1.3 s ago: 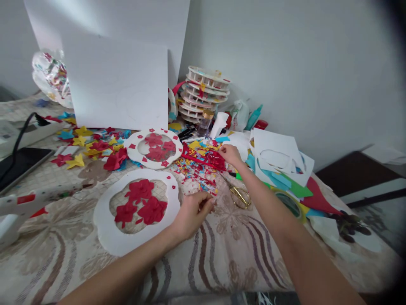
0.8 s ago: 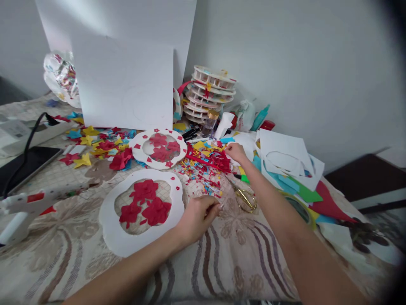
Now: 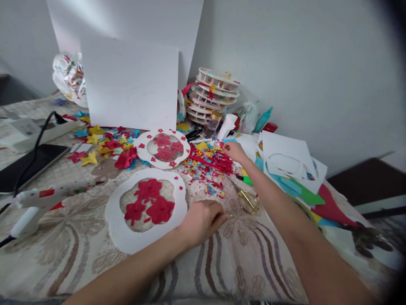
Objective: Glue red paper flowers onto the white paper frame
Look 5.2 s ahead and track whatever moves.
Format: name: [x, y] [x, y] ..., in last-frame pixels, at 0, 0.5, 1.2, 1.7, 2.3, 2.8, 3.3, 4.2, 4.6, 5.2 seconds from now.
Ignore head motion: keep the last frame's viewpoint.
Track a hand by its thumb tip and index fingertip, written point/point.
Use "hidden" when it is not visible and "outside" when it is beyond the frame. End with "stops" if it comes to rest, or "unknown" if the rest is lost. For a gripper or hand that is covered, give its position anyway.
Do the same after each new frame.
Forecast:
right hand: [225, 150]/[223, 152] [217, 155]/[216, 157] [217, 156]/[215, 158] [225, 167]/[223, 169] [214, 169]/[210, 171] [220, 208]/[206, 205] [221, 202]/[216, 198] [226, 201]/[222, 201] stops

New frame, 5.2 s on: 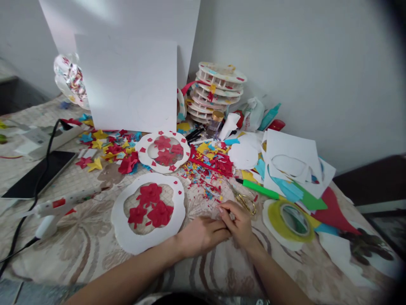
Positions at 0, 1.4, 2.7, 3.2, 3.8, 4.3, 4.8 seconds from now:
white hot glue gun: [60, 208] [61, 208] [67, 201] [62, 201] [68, 203] [70, 207] hidden
small red paper flower: hidden hidden hidden hidden [194, 143] [188, 150] [181, 187]
left hand: [224, 241]/[225, 238] [68, 218]/[67, 215] [88, 210]/[86, 212] [84, 211]/[84, 213] [86, 213]/[87, 217] [88, 216]/[91, 216] unknown
right hand: [222, 210]/[217, 211] [186, 198]/[183, 196] [216, 145]/[214, 146] [192, 144]/[192, 146] [196, 142]/[193, 144] [190, 152]/[189, 153] [184, 189]/[183, 192]

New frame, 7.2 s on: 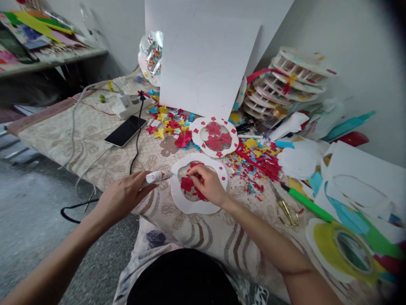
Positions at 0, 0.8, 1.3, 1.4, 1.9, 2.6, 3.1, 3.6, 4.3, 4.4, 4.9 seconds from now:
white hot glue gun: [159, 177] [141, 171] [139, 169] [139, 169] [139, 167] [139, 166] hidden hidden [184, 171] [184, 171] [195, 179]
small red paper flower: [188, 175] hidden hidden hidden [172, 174] stops
left hand: [155, 186]/[148, 181] [141, 181]/[129, 187] [140, 178]/[128, 185] [140, 178]/[128, 186] [139, 177]/[125, 186] [141, 175]/[130, 183] unknown
right hand: [192, 178]/[189, 178] [178, 174]/[173, 178] [176, 176]/[173, 179] [177, 178]/[174, 180] [178, 177]/[171, 178] [179, 176]/[169, 174] [202, 179]/[193, 174] [229, 181]/[224, 181] [227, 180]/[223, 180] [229, 179]/[225, 179] [228, 181]/[226, 182]

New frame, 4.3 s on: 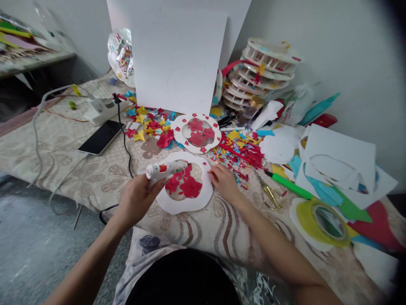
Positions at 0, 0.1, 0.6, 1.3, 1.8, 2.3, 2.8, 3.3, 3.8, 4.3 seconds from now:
white hot glue gun: [163, 171] [163, 171] [175, 178] [181, 182] [180, 186] [172, 211] [163, 210] [160, 216] [162, 214] [160, 218]
small red paper flower: [209, 173] [209, 173] [207, 176] [206, 178] [208, 176] [206, 192] [202, 194] [198, 197] stops
left hand: [166, 181]/[152, 191] [165, 182]/[151, 191] [174, 189]/[160, 200] [180, 192]/[175, 196] [179, 197]/[179, 190] [167, 220]/[169, 211] [158, 222]/[159, 213] [154, 227]/[153, 218] stops
right hand: [212, 174]/[208, 175] [213, 173]/[209, 174] [210, 175]/[209, 177] [208, 177]/[207, 179] [210, 176]/[210, 177] [209, 192]/[207, 192] [205, 197]/[202, 197] [200, 200]/[197, 200] stops

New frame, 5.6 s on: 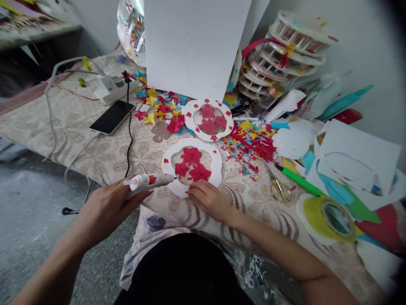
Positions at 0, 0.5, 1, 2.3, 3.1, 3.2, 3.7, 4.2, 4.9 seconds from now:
white hot glue gun: [150, 182] [143, 176] [138, 171] [131, 161] [112, 146] [112, 146] [100, 145] [109, 142] [119, 139]
left hand: [147, 196]/[142, 192] [142, 190]/[133, 193] [139, 183]/[131, 186] [135, 173]/[131, 176] [125, 154]/[129, 159] [125, 154]/[129, 159] [115, 153]/[120, 157] unknown
right hand: [192, 195]/[188, 196] [191, 200]/[185, 197] [195, 199]/[184, 194] [199, 201]/[187, 187] [205, 197]/[201, 197] [206, 197]/[201, 197] [170, 188]/[174, 157] [182, 232]/[178, 238] [224, 211]/[220, 217]

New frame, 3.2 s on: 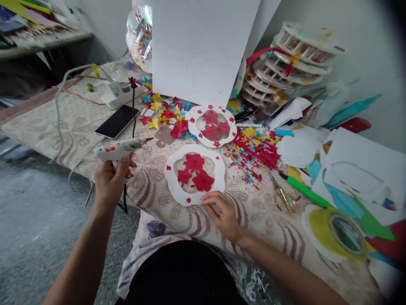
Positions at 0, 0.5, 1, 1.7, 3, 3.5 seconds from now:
white hot glue gun: [116, 152] [104, 151] [113, 148] [123, 144] [143, 152] [145, 151]
left hand: [128, 160]/[132, 164] [118, 159]/[123, 162] unknown
right hand: [207, 206]/[203, 206] [172, 196]/[177, 163] [182, 243]/[178, 249] [227, 222]/[222, 227] [229, 193]/[225, 201] [262, 176]/[232, 165]

